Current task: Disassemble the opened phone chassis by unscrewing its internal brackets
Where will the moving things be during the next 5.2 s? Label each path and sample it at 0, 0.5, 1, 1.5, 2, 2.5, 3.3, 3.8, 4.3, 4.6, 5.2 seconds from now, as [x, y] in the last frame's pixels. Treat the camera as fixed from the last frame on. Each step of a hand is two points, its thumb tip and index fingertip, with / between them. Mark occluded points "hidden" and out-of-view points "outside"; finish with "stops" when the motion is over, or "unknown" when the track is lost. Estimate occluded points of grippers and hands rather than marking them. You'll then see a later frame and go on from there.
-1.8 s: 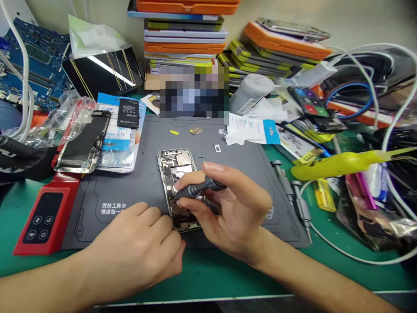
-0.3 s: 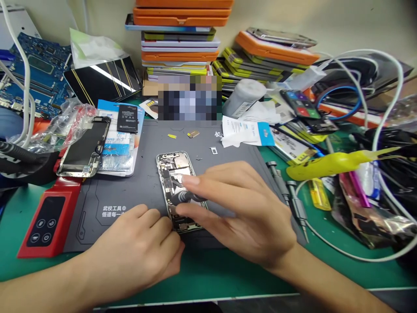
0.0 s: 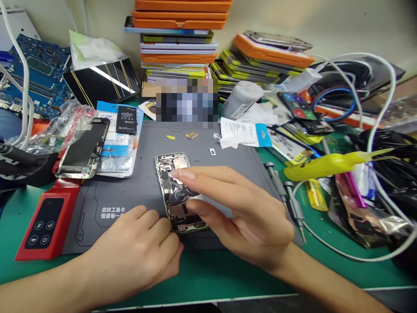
gray precision screwdriver: [180, 195] [189, 196] [223, 163] [214, 157] [235, 150] [214, 227] [204, 224] [195, 219] [189, 222] [192, 218] [228, 140]
small metal bracket: [196, 160] [196, 160] [204, 153] [209, 148] [212, 145] [181, 214] [178, 212] [170, 201] hidden hidden hidden
left hand: [179, 239]/[164, 252] [178, 239]/[162, 252] [176, 236]/[161, 251] [177, 229]/[161, 232] [173, 219]/[155, 232] [167, 212]/[170, 219] [169, 212]/[173, 220] [158, 199]/[162, 198] [158, 202]/[168, 209] [158, 204]/[167, 210] [163, 205]/[155, 221]
right hand: [191, 197]/[174, 182] [193, 197]/[182, 184] [226, 167]/[246, 124] [207, 157]/[199, 157] [222, 151]/[216, 150] [212, 210]/[191, 214] [197, 209]/[185, 215] [189, 205]/[182, 209] [194, 204]/[182, 215] [195, 202]/[178, 205] [218, 152]/[219, 125]

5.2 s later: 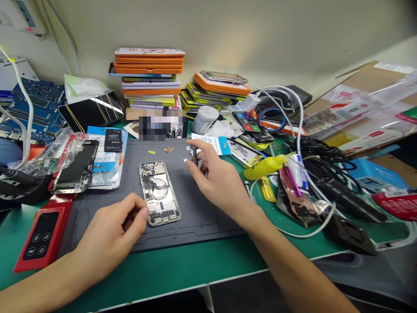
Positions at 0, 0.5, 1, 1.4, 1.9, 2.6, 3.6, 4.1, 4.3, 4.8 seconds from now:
gray precision screwdriver: [194, 155] [196, 155] [192, 170] [175, 182] [174, 185] [174, 184] [173, 186] [187, 182] [177, 193] [172, 196]
left hand: [146, 209]/[141, 224] [151, 224]/[139, 212] [152, 219]/[149, 202] [153, 217]/[161, 210] [149, 214]/[165, 210] [148, 215]/[163, 212] [149, 215]/[164, 217] [150, 221]/[157, 214] [149, 222]/[153, 214] [151, 221]/[153, 216]
right hand: [188, 164]/[186, 144] [190, 158]/[195, 146] [188, 162]/[196, 140] [170, 189]/[176, 160] [170, 186]/[175, 163] [171, 187]/[174, 164] [171, 186]/[172, 165] [180, 187]/[195, 164] [169, 203]/[178, 183] [166, 207]/[167, 190]

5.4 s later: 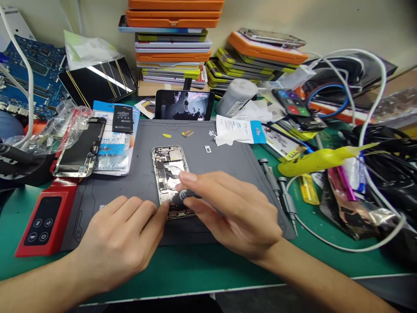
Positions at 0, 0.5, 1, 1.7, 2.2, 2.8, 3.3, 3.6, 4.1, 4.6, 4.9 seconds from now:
gray precision screwdriver: [182, 196] [184, 193] [184, 194] [186, 185] [181, 194] [182, 193] [182, 193] [199, 188] [207, 171] [207, 176] [203, 178]
left hand: [162, 215]/[165, 207] [161, 216]/[163, 208] [160, 215]/[163, 209] [160, 206]/[168, 204] [149, 184]/[139, 216] [162, 214]/[157, 220] [164, 214]/[160, 217] [164, 213]/[161, 211] [165, 210]/[182, 209] [169, 211]/[181, 207] [170, 213]/[180, 218]
right hand: [194, 197]/[178, 179] [196, 193]/[176, 176] [195, 191]/[172, 178] [178, 195]/[176, 162] [179, 203]/[172, 175] [182, 200]/[174, 177] [176, 200]/[172, 180] [187, 198]/[204, 165] [212, 170]/[222, 128] [211, 177]/[221, 139] [207, 181]/[215, 144]

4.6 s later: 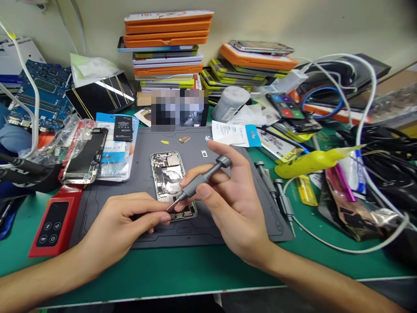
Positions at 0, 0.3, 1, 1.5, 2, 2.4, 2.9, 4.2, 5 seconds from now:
gray precision screwdriver: [198, 182] [195, 184] [193, 186] [189, 186] [189, 185] [189, 185] [188, 185] [188, 185] [179, 191]
left hand: [167, 214]/[178, 211] [168, 216]/[177, 221] [170, 220]/[182, 221] [171, 225]/[185, 218] [171, 221]/[185, 222] [171, 222]/[186, 217] [173, 226]/[188, 213] [175, 226]/[189, 217] [151, 190]/[156, 200]
right hand: [201, 183]/[210, 148] [198, 186]/[205, 153] [195, 190]/[200, 156] [193, 180]/[191, 153] [193, 181]/[190, 154] [192, 182]/[190, 154] [193, 179]/[189, 153] [192, 178]/[187, 153] [173, 205]/[178, 172]

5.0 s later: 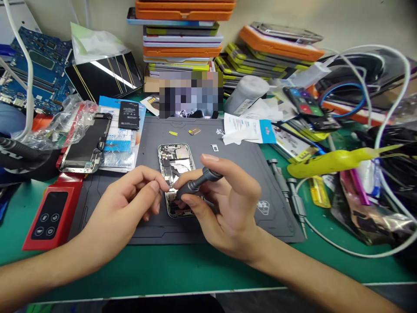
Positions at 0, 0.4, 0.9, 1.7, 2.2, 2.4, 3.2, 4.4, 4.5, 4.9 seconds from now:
gray precision screwdriver: [195, 184] [187, 191] [187, 195] [256, 160] [225, 155] [224, 153] [251, 133] [230, 153] [231, 148] [242, 150]
left hand: [160, 182]/[164, 193] [160, 185]/[164, 197] [159, 182]/[159, 198] [164, 188]/[165, 202] [172, 213]/[176, 197] [169, 211]/[179, 200] [172, 214]/[181, 201] [183, 212]/[171, 197] [184, 212]/[173, 198] [178, 214]/[177, 207]
right hand: [185, 200]/[201, 161] [180, 208]/[197, 169] [191, 204]/[188, 178] [236, 173]/[284, 114] [214, 155]/[204, 146] [217, 155]/[206, 139] [239, 138]/[237, 117] [215, 163]/[226, 129] [216, 161]/[228, 127] [229, 162]/[242, 127]

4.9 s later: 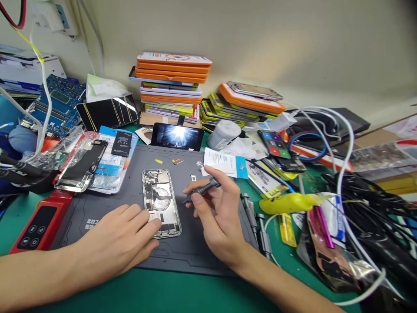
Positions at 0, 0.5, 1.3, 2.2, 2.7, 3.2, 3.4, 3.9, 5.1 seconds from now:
gray precision screwdriver: [203, 189] [200, 191] [184, 215] [209, 183] [202, 183] [205, 187] [194, 193] [179, 198] [179, 198]
gray precision screwdriver: [250, 214] [250, 214] [250, 214] [250, 214] [250, 214] [250, 214] [250, 214] [257, 219] [209, 194]
left hand: [154, 238]/[154, 230] [157, 236]/[143, 226] [157, 234]/[140, 228] [156, 235]/[157, 223] [154, 233]/[156, 224] [157, 235]/[155, 221] [156, 233]/[154, 221] [156, 234]/[156, 220] [151, 230]/[152, 223]
right hand: [197, 196]/[204, 170] [195, 190]/[207, 165] [177, 225]/[190, 204] [208, 185]/[202, 176] [202, 185]/[198, 176] [203, 188]/[198, 172] [195, 180]/[193, 169] [251, 195]/[259, 212] [203, 198]/[202, 192]

